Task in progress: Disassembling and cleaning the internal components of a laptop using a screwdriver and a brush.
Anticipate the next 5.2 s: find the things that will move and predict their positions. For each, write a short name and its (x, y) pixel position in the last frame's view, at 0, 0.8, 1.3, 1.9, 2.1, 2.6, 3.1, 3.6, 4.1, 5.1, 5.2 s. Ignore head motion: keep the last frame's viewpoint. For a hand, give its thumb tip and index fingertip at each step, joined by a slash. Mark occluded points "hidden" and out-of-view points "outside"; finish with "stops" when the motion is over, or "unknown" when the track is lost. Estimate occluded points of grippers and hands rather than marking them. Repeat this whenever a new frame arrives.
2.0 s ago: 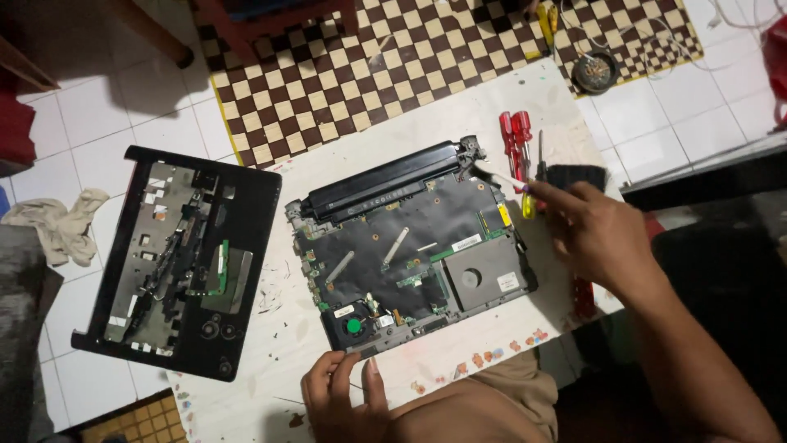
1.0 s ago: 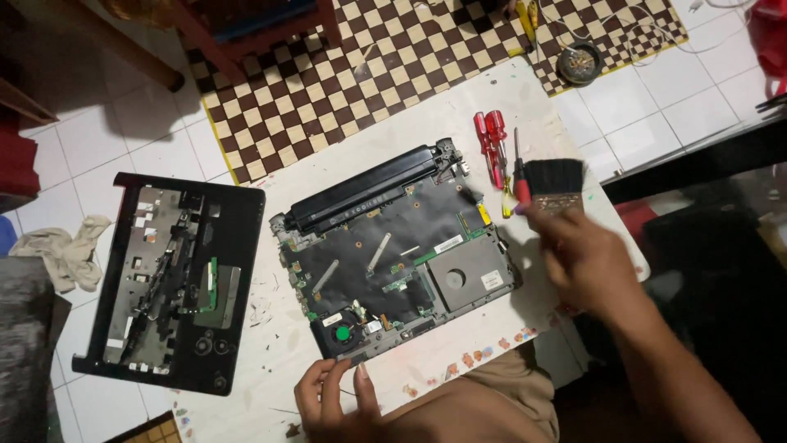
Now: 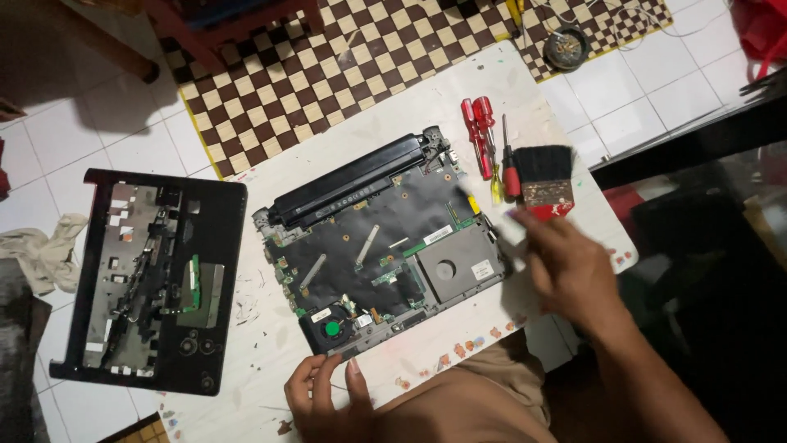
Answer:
white and purple toothbrush: (504, 215) (527, 228) (518, 250) (489, 259) (474, 256) (451, 259) (441, 285) (428, 327) (418, 305) (343, 257) (342, 276)
right hand: (537, 249)/(517, 211) (552, 272)/(534, 233) (551, 292)/(530, 252) (529, 306)/(499, 268) (515, 308)/(482, 271) (502, 313)/(460, 275) (498, 322)/(454, 288) (487, 346)/(443, 322) (481, 338)/(431, 308) (397, 266)/(350, 257) (389, 265)/(348, 261)

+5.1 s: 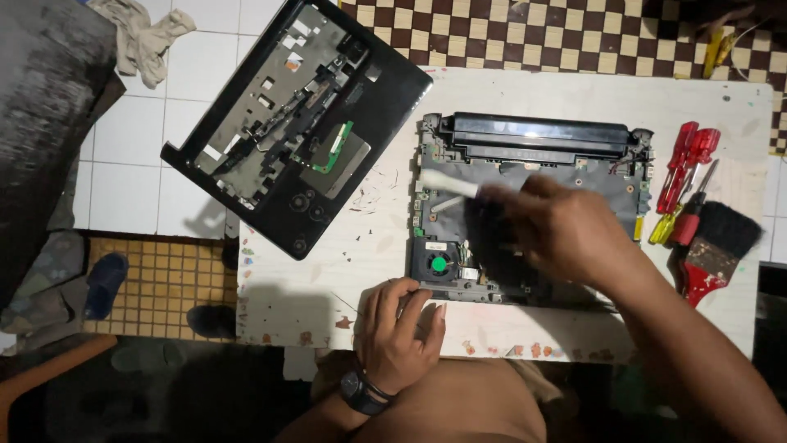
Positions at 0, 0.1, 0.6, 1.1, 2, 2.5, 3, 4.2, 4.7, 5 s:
white and purple toothbrush: (471, 190) (460, 207) (555, 216) (745, 207) (696, 188) stops
screwdriver with red and black handle: (694, 208) (694, 208) (694, 208) (694, 208) (716, 207) (697, 205) (709, 213) (769, 170) (572, 271) (501, 247)
left hand: (439, 308)/(430, 292) (439, 307)/(429, 292) (439, 309)/(431, 289) (435, 308)/(428, 288) (428, 310)/(426, 288) (434, 309)/(429, 289) (444, 308)/(437, 289) (438, 307)/(432, 288) (411, 312)/(404, 291) (430, 270)/(435, 237)
right hand: (522, 228)/(480, 193) (516, 223)/(476, 196) (605, 264)/(585, 223) (737, 243)/(752, 224) (692, 227)/(716, 201) (681, 223)/(700, 241) (704, 231)/(716, 250) (754, 284)/(746, 272) (612, 285)/(629, 263) (529, 259)/(533, 231)

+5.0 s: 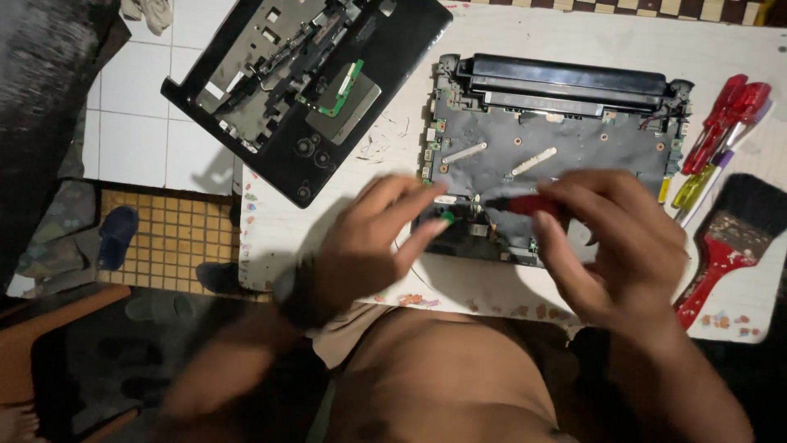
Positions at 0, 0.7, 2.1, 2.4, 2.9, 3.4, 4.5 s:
screwdriver with red and black handle: (510, 204) (480, 176) (469, 179) (454, 184) (461, 190) (446, 180) (458, 180)
left hand: (435, 229)/(442, 195) (437, 189)/(443, 188) (457, 201)/(446, 199) (443, 202)/(444, 195) (458, 207)/(435, 194) (447, 191)/(429, 189) (449, 195)/(451, 178)
right hand: (539, 219)/(545, 188) (495, 182)/(489, 150) (449, 187)/(478, 170) (456, 204)/(442, 185) (457, 200)/(447, 169) (466, 197)/(436, 167) (466, 198)/(450, 157)

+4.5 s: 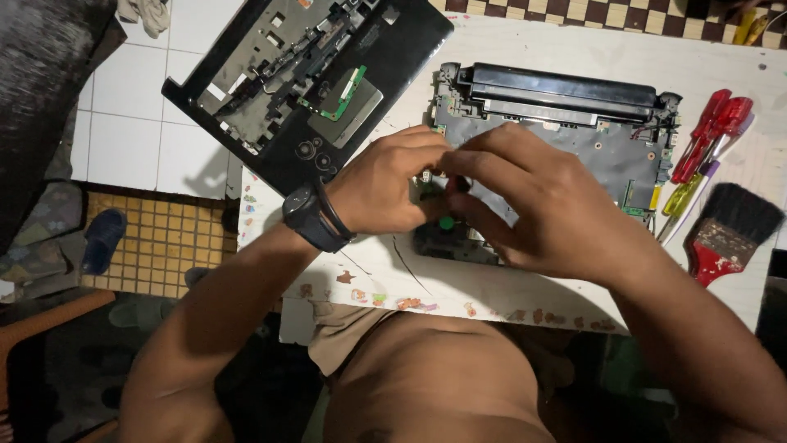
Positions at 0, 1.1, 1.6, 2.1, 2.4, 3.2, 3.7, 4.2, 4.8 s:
screwdriver with red and black handle: (456, 186) (458, 186) (456, 188) (482, 193) (506, 196) (475, 190) (475, 191) (463, 182) (461, 189)
left hand: (445, 201)/(448, 184) (456, 201)/(443, 183) (450, 198)/(451, 184) (430, 194)/(442, 160) (430, 201)/(437, 193) (435, 196)/(449, 194) (430, 197)/(446, 194) (455, 201)/(449, 184) (449, 203)/(456, 180)
right hand: (464, 204)/(449, 163) (454, 198)/(450, 175) (468, 202)/(451, 169) (491, 197)/(496, 176) (518, 196)/(522, 183) (484, 197)/(485, 174) (486, 198)/(483, 174) (451, 198)/(468, 164) (472, 203)/(453, 162)

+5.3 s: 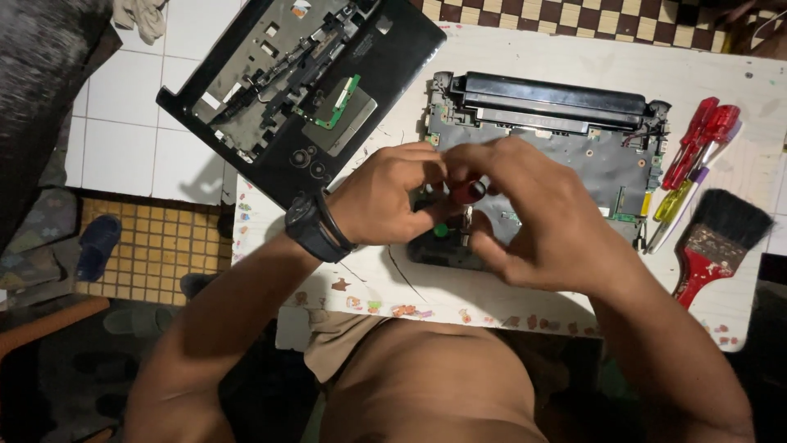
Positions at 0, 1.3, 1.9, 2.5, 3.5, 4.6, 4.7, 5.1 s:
screwdriver with red and black handle: (464, 194) (526, 215) (502, 241) (512, 241) (509, 244) (608, 266) (604, 268) (578, 265)
left hand: (444, 205)/(450, 197) (391, 226)/(395, 204) (421, 264)/(419, 249) (339, 210)/(338, 209) (349, 188)/(347, 189) (429, 251)/(421, 201) (428, 250)/(421, 201) (433, 251)/(426, 194)
right hand: (476, 213)/(451, 153) (563, 218)/(577, 200) (547, 242)/(554, 228) (559, 242)/(568, 230) (548, 247)/(559, 235) (681, 278)/(667, 282) (675, 277)/(662, 283) (605, 286)/(611, 265)

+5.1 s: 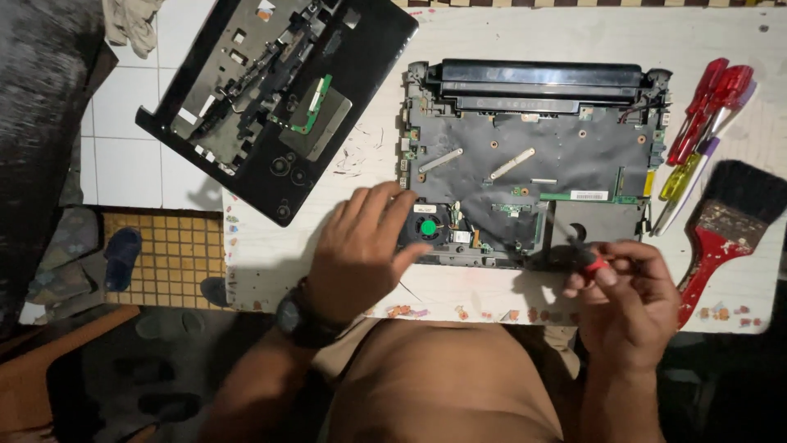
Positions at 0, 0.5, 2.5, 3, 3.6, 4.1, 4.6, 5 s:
screwdriver with red and black handle: (583, 252) (575, 255) (486, 247) stops
left hand: (426, 245)/(411, 188) (419, 240)/(415, 193) (451, 215)/(456, 209) stops
right hand: (612, 273)/(619, 251) (589, 280)/(579, 241) (490, 271)/(483, 240) stops

